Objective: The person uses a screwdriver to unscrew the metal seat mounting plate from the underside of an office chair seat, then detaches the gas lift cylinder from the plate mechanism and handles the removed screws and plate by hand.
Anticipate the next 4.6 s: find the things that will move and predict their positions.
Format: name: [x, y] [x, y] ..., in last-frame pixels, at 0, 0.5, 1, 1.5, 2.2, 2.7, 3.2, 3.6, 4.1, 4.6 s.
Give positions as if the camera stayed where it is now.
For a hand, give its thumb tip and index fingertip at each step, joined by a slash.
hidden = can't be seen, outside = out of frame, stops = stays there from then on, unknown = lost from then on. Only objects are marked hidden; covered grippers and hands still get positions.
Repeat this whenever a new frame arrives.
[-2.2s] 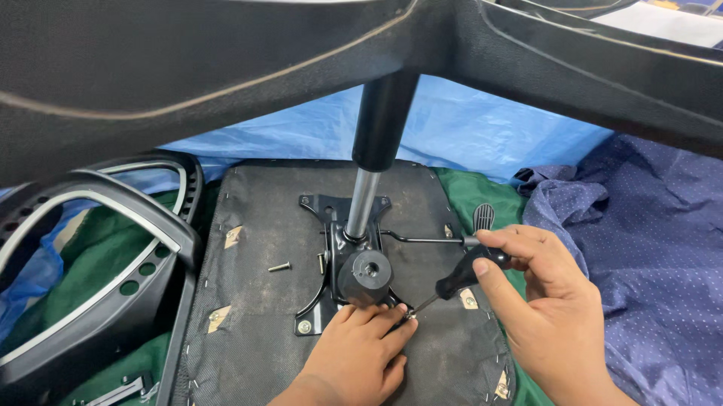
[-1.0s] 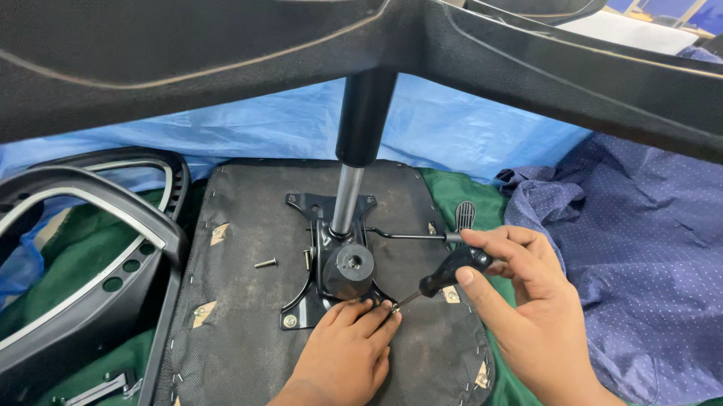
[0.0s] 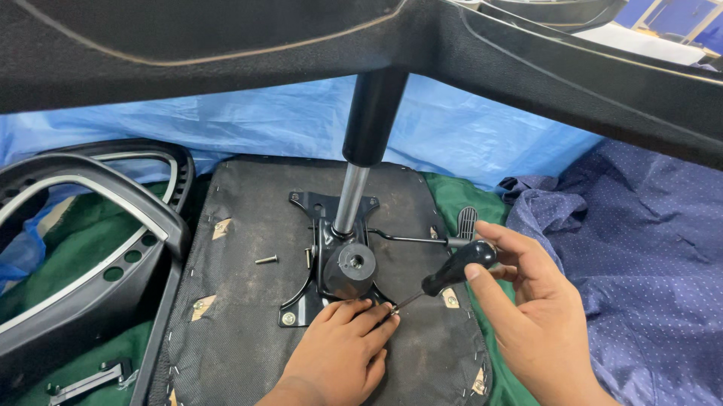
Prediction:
left hand: [382, 354]/[394, 317] [383, 355]/[395, 318] [382, 353]/[394, 317] [384, 353]/[396, 316] [384, 352]/[396, 314] [384, 351]/[397, 313] [383, 352]/[397, 317] [400, 325]/[398, 279] [397, 312]/[403, 303] [411, 316]/[404, 313]
right hand: [471, 274]/[480, 230] [466, 276]/[476, 243] [475, 277]/[479, 238] [483, 269]/[477, 230] [488, 272]/[482, 231] [486, 272]/[486, 230] [475, 269]/[483, 229] [486, 274]/[488, 232] [493, 272]/[489, 232] [492, 276]/[490, 233]

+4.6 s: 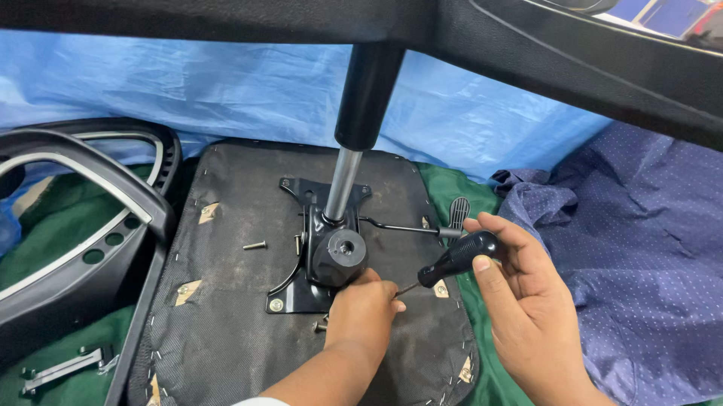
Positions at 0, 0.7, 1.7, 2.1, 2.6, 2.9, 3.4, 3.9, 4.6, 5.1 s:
black-handled screwdriver: [445, 265] [447, 264] [457, 255] [450, 250] [425, 250] [426, 245] [349, 258] [348, 262] [344, 266] [357, 266]
silver screw: hidden [390, 300] [349, 286] hidden hidden hidden hidden hidden hidden hidden
silver screw: [276, 304] [276, 304] [276, 304] [276, 304] [276, 304] [276, 304] [276, 304] [273, 303] [270, 301] [293, 299]
left hand: [399, 304]/[392, 301] [384, 301]/[388, 297] [354, 325]/[351, 313] [311, 292]/[310, 279] [304, 294]/[295, 301] [301, 293]/[294, 294] [306, 308]/[307, 296] [290, 337]/[322, 301] [292, 350]/[328, 301] [300, 352]/[327, 309]
right hand: [482, 265]/[482, 222] [484, 261]/[490, 222] [496, 252]/[513, 215] [488, 239]/[510, 202] [463, 240]/[481, 201] [461, 240]/[483, 202] [382, 260]/[389, 220] [370, 262]/[379, 227] [361, 265]/[379, 229] [354, 274]/[381, 239]

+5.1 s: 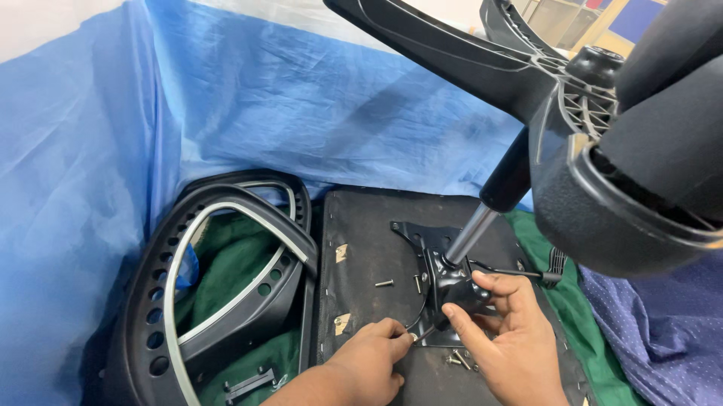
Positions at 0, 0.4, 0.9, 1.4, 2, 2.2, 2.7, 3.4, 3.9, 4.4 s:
silver screw: [411, 338] [417, 336] [423, 342] stops
left hand: [395, 381]/[411, 341] [393, 372]/[408, 339] [393, 374]/[409, 346] [391, 370]/[405, 347] [387, 363]/[403, 344] [386, 358]/[404, 343] [392, 361]/[407, 341] [389, 360]/[402, 344] [397, 349]/[403, 342] [399, 352]/[403, 343]
right hand: [453, 314]/[475, 282] [460, 304]/[486, 275] [458, 303]/[479, 269] [459, 306]/[474, 271] [458, 304]/[472, 271] [459, 305]/[473, 273] [461, 299]/[477, 276] [460, 294]/[477, 268] [462, 289]/[475, 259] [459, 294]/[478, 272]

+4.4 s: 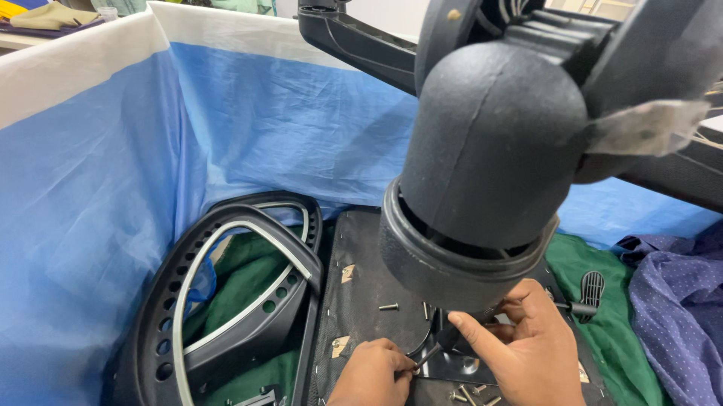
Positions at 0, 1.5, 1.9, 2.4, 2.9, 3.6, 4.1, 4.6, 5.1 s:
left hand: [407, 378]/[413, 368] [404, 385]/[414, 368] [402, 386]/[413, 371] [402, 385]/[413, 369] [398, 387]/[411, 372] [402, 384]/[413, 371] [406, 391]/[410, 353] outside/[404, 351] outside/[411, 358]
right hand: [460, 320]/[481, 297] [454, 320]/[460, 303] [456, 325]/[445, 297] [466, 325]/[468, 305] [484, 323]/[474, 298] [483, 326]/[474, 296] [472, 331]/[466, 310] [470, 328]/[472, 301] [484, 331]/[465, 300]

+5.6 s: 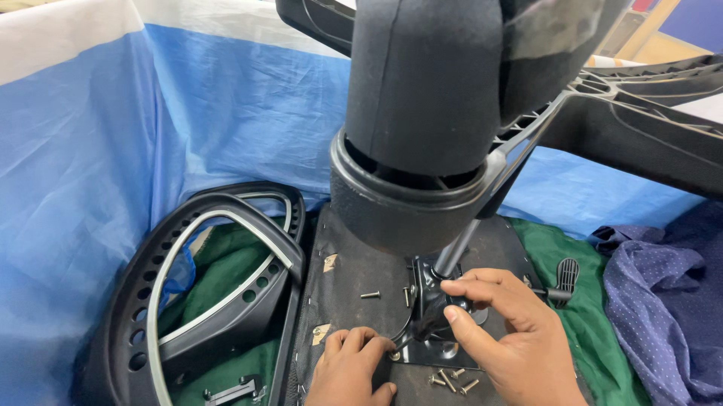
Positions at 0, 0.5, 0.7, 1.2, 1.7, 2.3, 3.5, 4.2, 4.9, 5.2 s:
right hand: [450, 318]/[448, 290] [436, 323]/[435, 292] [445, 321]/[437, 292] [436, 321]/[434, 294] [429, 316]/[430, 284] [434, 319]/[432, 287] [448, 318]/[433, 289] [446, 324]/[435, 292] [437, 316]/[434, 287] [440, 316]/[440, 284]

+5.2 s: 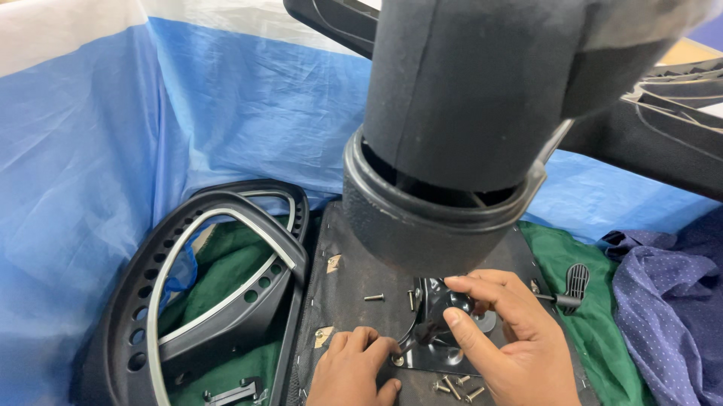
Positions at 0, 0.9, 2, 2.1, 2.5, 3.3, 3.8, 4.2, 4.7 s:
black-handled screwdriver: [435, 317] [435, 317] [433, 316] [436, 314] [442, 306] [450, 299] [440, 298] [440, 301] [441, 292]
left hand: [394, 391]/[396, 352] [396, 390]/[390, 357] [389, 385]/[399, 348] [393, 381]/[396, 348] [465, 323]/[452, 260] [452, 273]/[474, 277] [472, 297]/[448, 282] [476, 296]/[460, 298] [465, 272]/[455, 284]
right hand: [450, 321]/[451, 289] [461, 319]/[448, 292] [446, 325]/[447, 302] [453, 322]/[451, 286] [471, 308]/[455, 282] [450, 310]/[445, 302] [442, 326]/[449, 300] [447, 327]/[448, 290] [442, 323]/[444, 289]

